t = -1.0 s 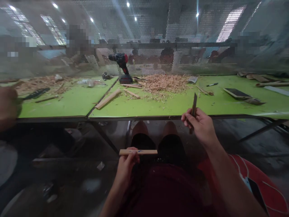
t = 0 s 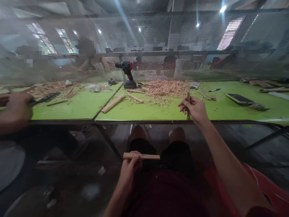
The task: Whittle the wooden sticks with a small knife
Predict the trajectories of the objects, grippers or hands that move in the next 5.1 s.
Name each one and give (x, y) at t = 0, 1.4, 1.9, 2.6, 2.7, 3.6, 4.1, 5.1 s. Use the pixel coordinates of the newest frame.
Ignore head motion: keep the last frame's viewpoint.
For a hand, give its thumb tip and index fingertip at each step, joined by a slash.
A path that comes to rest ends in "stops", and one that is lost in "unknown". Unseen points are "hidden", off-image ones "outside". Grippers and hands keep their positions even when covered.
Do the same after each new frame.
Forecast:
wooden stick with blue mark: (141, 156) (143, 145) (150, 129) (153, 129) (153, 128) (143, 134) (152, 136) (153, 136)
small carving knife: (188, 101) hidden (168, 121) (161, 138) (160, 138) (165, 138) (164, 142) (159, 145)
left hand: (140, 152)/(140, 155) (140, 148)/(140, 143) (149, 135)/(150, 129) (158, 137)/(156, 138) (159, 137)/(156, 139) (149, 136)/(148, 139) (155, 139)/(155, 147) (159, 141)/(155, 150)

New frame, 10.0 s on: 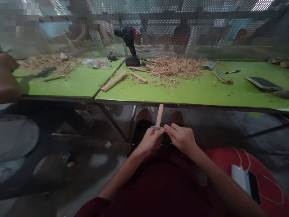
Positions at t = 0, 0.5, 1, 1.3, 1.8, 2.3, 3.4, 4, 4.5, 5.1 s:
wooden stick with blue mark: (159, 119) (158, 120) (154, 121) (160, 121) (161, 121) (163, 122) (164, 124) (162, 120) (160, 120) (158, 121)
small carving knife: (162, 128) (163, 127) (167, 119) (173, 120) (165, 126) (168, 124) (176, 116) (164, 129) (163, 127) (172, 115)
left hand: (169, 128)/(158, 136) (171, 128)/(158, 135) (167, 123)/(156, 135) (172, 129)/(160, 135) (169, 127)/(162, 134) (167, 128)/(160, 137) (168, 132)/(160, 141) (168, 129)/(161, 135) (165, 126)/(159, 135) (164, 124)/(158, 136)
right hand: (166, 130)/(162, 126) (167, 127)/(164, 124) (169, 121)/(169, 119) (174, 121)/(170, 119) (169, 127)/(166, 123) (172, 125)/(170, 122) (180, 118)/(177, 115) (168, 132)/(164, 127) (166, 130)/(165, 126) (175, 118)/(174, 115)

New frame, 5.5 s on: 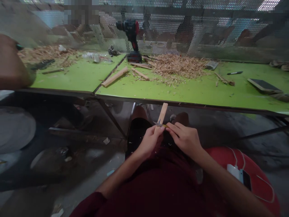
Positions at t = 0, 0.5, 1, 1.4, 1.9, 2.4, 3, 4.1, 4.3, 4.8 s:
wooden stick with blue mark: (161, 119) (159, 118) (162, 124) (162, 120) (163, 119) (163, 118) (162, 126) (163, 122) (163, 121) (163, 130)
small carving knife: (166, 127) (164, 122) (193, 98) (164, 128) (167, 123) (170, 121) (222, 86) (169, 123) (169, 122) (231, 83)
left hand: (168, 125)/(160, 134) (166, 122)/(159, 133) (167, 131)/(157, 139) (170, 129)/(162, 136) (168, 129)/(162, 136) (169, 130)/(163, 135) (168, 138)/(158, 145) (170, 134)/(165, 136) (170, 134)/(163, 138) (172, 144)/(160, 148)
right hand: (168, 128)/(165, 124) (168, 123)/(166, 120) (192, 101)/(190, 100) (169, 129)/(165, 125) (171, 124)/(169, 120) (174, 121)/(170, 118) (220, 90)/(213, 88) (174, 124)/(172, 120) (175, 122)/(173, 119) (230, 87)/(219, 81)

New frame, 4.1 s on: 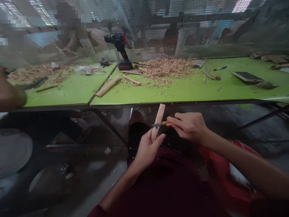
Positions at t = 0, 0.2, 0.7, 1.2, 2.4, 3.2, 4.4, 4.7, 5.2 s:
wooden stick with blue mark: (158, 122) (157, 122) (159, 130) (158, 127) (161, 132) (157, 132) (157, 135) (158, 131) (156, 130)
small carving knife: (164, 123) (164, 122) (211, 79) (165, 122) (196, 101) (171, 114) (194, 91) (165, 124) (166, 121)
left hand: (166, 133)/(162, 136) (166, 133)/(160, 138) (169, 142)/(158, 148) (168, 138)/(158, 145) (170, 146)/(157, 150) (168, 149)/(155, 152) (164, 148)/(153, 151) (164, 144)/(153, 148) (165, 143)/(153, 147)
right hand: (168, 123)/(166, 120) (169, 121)/(167, 118) (211, 82)/(201, 78) (170, 123)/(166, 121) (200, 103)/(191, 103) (177, 112)/(174, 110) (194, 96)/(186, 96) (171, 125)/(165, 122) (170, 122)/(165, 118)

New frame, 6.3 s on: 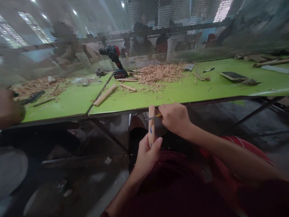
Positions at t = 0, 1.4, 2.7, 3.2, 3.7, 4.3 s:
wooden stick with blue mark: (152, 127) (143, 123) (148, 123) (155, 129) (148, 125) (146, 125)
small carving knife: (158, 116) (149, 109) (154, 112) (154, 114) (154, 116) (153, 112)
left hand: (164, 135)/(154, 144) (147, 125)/(148, 141) (151, 128)/(150, 142) (152, 133)/(151, 148) (152, 130)/(151, 144) (151, 130)/(150, 145)
right hand: (157, 110)/(160, 114) (155, 103)/(154, 107) (160, 105)/(158, 109) (163, 84)/(163, 87) (157, 111)/(156, 115) (157, 105)/(154, 109)

